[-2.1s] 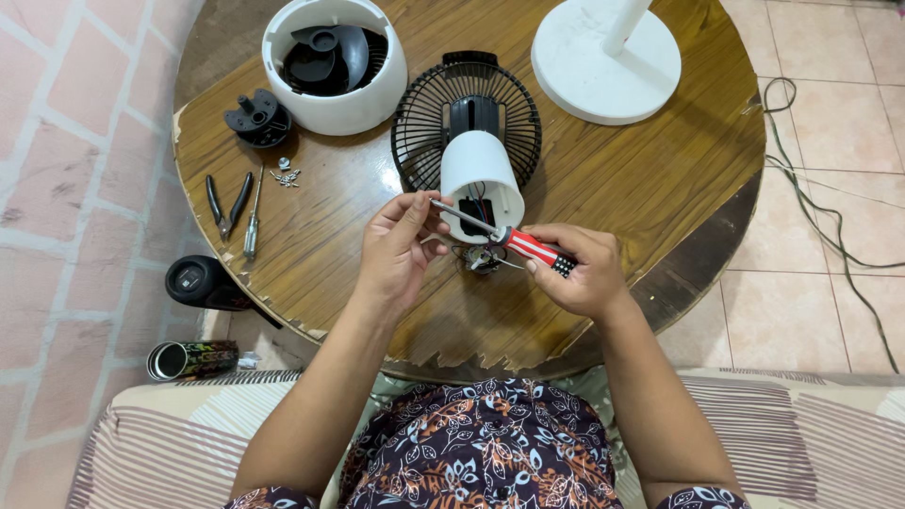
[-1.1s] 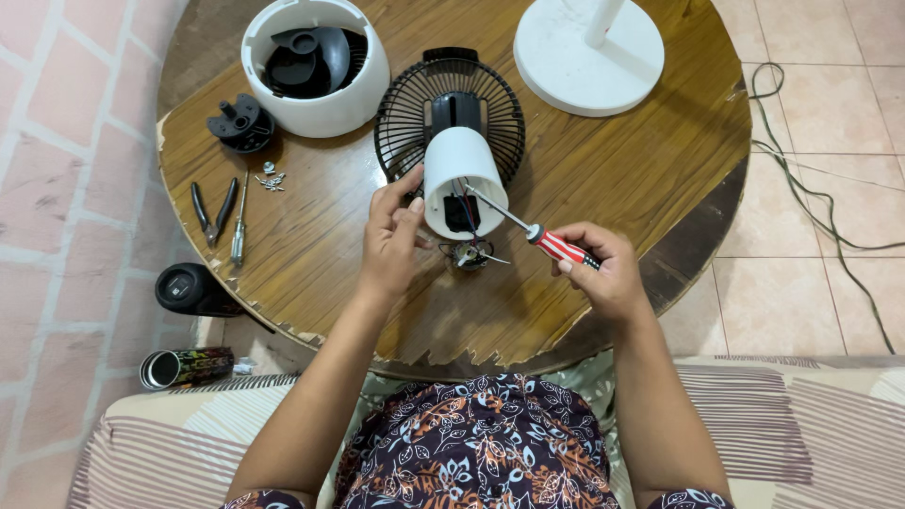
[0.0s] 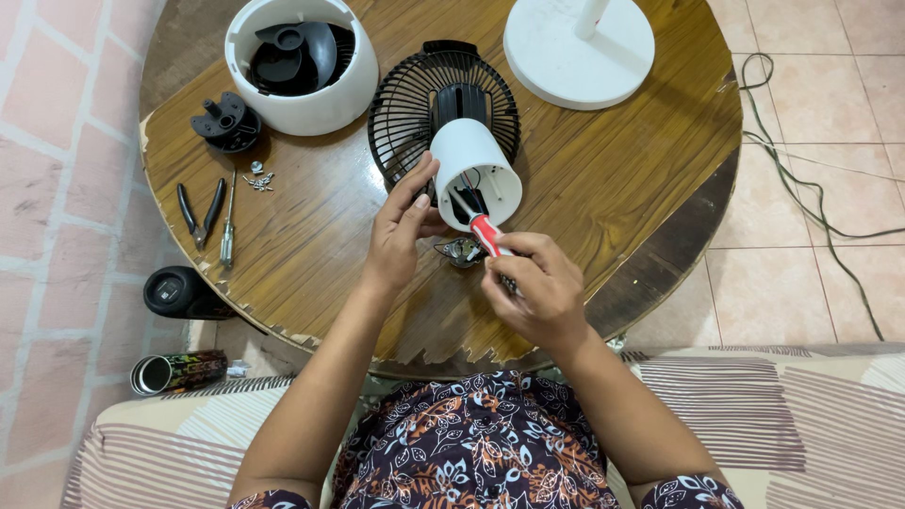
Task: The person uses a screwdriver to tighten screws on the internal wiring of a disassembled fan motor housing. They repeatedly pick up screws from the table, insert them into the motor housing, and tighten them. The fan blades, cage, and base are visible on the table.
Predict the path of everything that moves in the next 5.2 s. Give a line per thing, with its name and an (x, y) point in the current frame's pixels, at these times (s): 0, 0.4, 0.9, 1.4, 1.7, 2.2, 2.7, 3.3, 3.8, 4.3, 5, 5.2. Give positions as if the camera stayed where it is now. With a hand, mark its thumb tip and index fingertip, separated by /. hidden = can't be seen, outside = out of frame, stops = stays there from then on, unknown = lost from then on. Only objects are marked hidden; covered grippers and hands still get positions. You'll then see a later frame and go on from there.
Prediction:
left hand: (422, 199)/(433, 163) (422, 200)/(435, 165) (447, 222)/(438, 163) (445, 233)/(445, 168) (453, 227)/(449, 173) (446, 226)/(448, 202) (460, 241)/(457, 205) (454, 238)/(468, 204) (457, 236)/(455, 209) (458, 240)/(475, 212) stops
right hand: (488, 266)/(497, 261) (487, 261)/(497, 258) (469, 259)/(496, 250) (495, 289)/(481, 262) (463, 303)/(476, 276) (471, 291)/(479, 268) (459, 309)/(479, 272) (476, 285)/(476, 261) (457, 307)/(498, 265) (475, 292)/(471, 270) (462, 291)/(477, 264) (490, 284)/(467, 268)

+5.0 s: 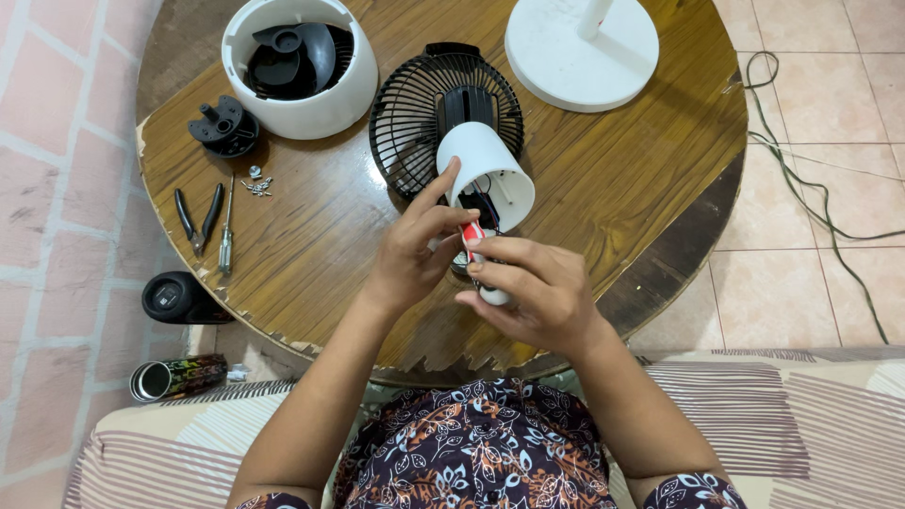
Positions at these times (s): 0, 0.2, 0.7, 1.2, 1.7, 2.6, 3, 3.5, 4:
left hand: (464, 239)/(472, 214) (458, 240)/(477, 214) (468, 235)/(456, 210) (466, 242)/(477, 214) (469, 236)/(454, 209) (465, 238)/(458, 202) (461, 239)/(463, 216) (458, 242)/(467, 205) (468, 235)/(456, 210)
right hand: (462, 293)/(478, 267) (490, 287)/(467, 270) (455, 279)/(492, 256) (484, 282)/(465, 266) (459, 270)/(476, 247) (461, 281)/(478, 259) (451, 282)/(471, 254) (465, 283)/(478, 264) (451, 282)/(483, 254)

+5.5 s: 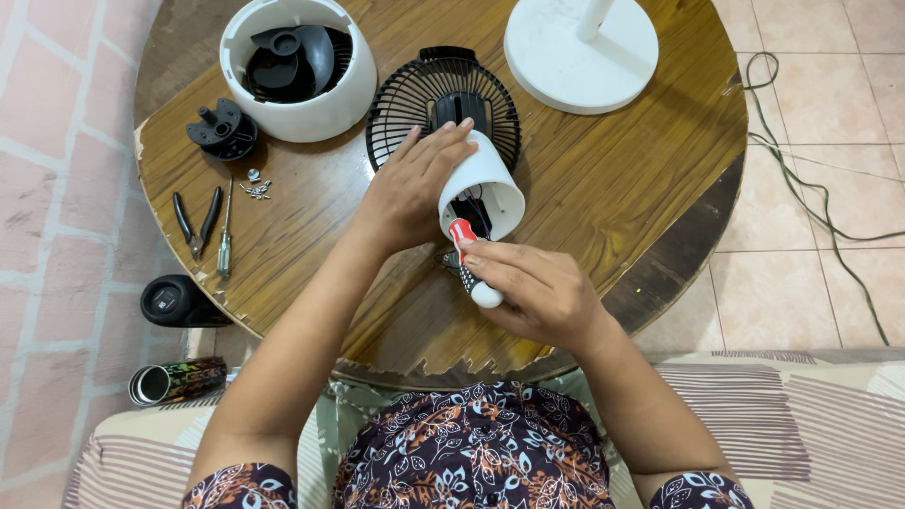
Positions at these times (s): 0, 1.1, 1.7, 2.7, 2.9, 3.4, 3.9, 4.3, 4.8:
red and white flag-pattern screwdriver: (464, 240) (450, 244) (443, 243) (461, 250) (508, 242) (600, 220) (588, 182) (573, 165) (569, 172)
white fan motor housing with black cage: (465, 147) (448, 144) (448, 144) (445, 141) (447, 141) (449, 146) (455, 150) stops
left hand: (465, 208)/(471, 140) (459, 200)/(427, 137) (456, 197)/(431, 132) (465, 199)/(421, 130) (468, 204)/(422, 131) (469, 206)/(421, 140) (479, 215)/(435, 154) stops
right hand: (478, 289)/(473, 258) (461, 302)/(449, 291) (458, 296)/(440, 287) (458, 302)/(498, 277) (534, 272)/(578, 236) (652, 223)/(663, 208) (589, 198)/(603, 197) (567, 193)/(588, 170) (560, 192)/(585, 172)

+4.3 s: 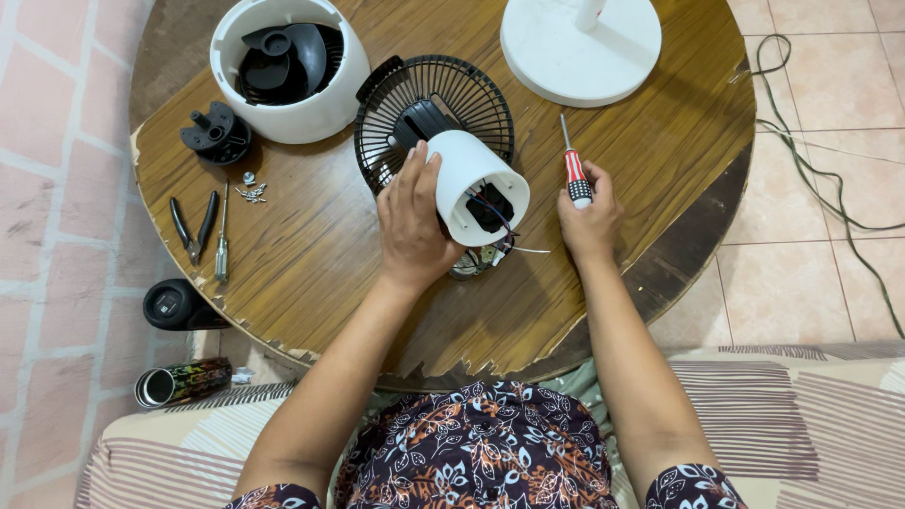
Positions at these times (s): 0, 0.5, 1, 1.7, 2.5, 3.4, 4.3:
red and white flag-pattern screwdriver: (573, 161) (564, 177) stops
white fan motor housing with black cage: (455, 150) (455, 149) (459, 140) (474, 138) stops
left hand: (476, 217)/(433, 158) (482, 218)/(429, 156) (478, 211)/(429, 145) (464, 230)/(406, 169) (244, 255)/(240, 256) (226, 241)/(224, 241) (226, 240)/(224, 242)
right hand: (567, 190)/(587, 166) (560, 189)/(586, 167) (563, 186)/(583, 172) (562, 203)/(582, 184) (333, 257)/(324, 247) (224, 194)/(217, 186) (230, 194)/(245, 187)

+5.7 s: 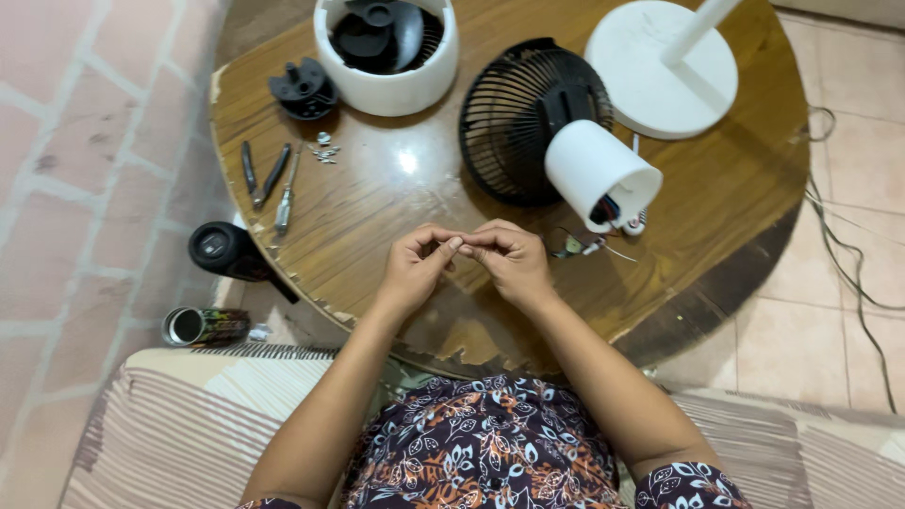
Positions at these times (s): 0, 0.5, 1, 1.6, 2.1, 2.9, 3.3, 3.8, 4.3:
red and white flag-pattern screwdriver: (635, 215) (635, 215) (652, 196) (669, 197) (650, 245) (567, 255) stops
small silver screw: (461, 246) (555, 278) hidden hidden (504, 218) (479, 212) stops
left hand: (456, 241)/(462, 239) (552, 272)/(549, 276) (550, 232)/(547, 247) (534, 231)/(531, 240) (489, 214)/(493, 209) (469, 206)/(473, 209) (471, 205)/(474, 210) stops
right hand: (465, 249)/(464, 242) (559, 285)/(573, 278) (629, 225)/(667, 215) (664, 217)/(668, 221) (680, 279)/(656, 261) (597, 284)/(600, 267) (594, 284)/(599, 268) (592, 285)/(600, 269) (587, 283)/(596, 256)

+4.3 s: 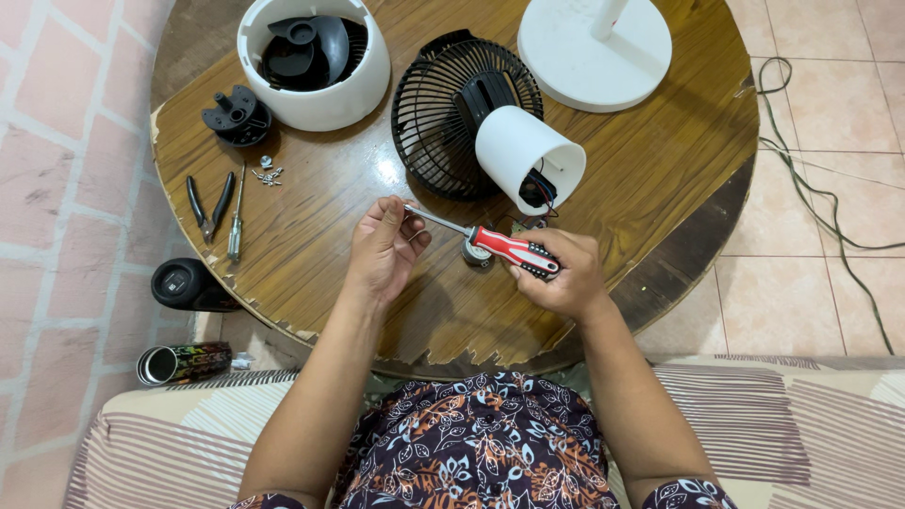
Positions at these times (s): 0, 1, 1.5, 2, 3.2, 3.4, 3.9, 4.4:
red and white flag-pattern screwdriver: (489, 240) (608, 229) (622, 237) (591, 236) (616, 206) (615, 206) (611, 206) (598, 217)
white fan motor housing with black cage: (498, 131) (496, 135) (495, 132) (469, 124) (505, 136) stops
small silver screw: (404, 206) (540, 163) (548, 172) (514, 177) hidden hidden hidden hidden
left hand: (392, 202)/(401, 208) (521, 229)/(488, 152) (502, 190)/(505, 142) (459, 185)/(447, 131) (530, 209)/(531, 147) (539, 210)/(535, 148) (525, 213)/(531, 154) (519, 219)/(528, 160)
right hand: (515, 267)/(519, 239) (628, 264)/(639, 236) (637, 271)/(648, 246) (608, 269)/(621, 243) (626, 234)/(642, 217) (624, 232)/(640, 215) (621, 235)/(635, 216) (631, 230)/(612, 224)

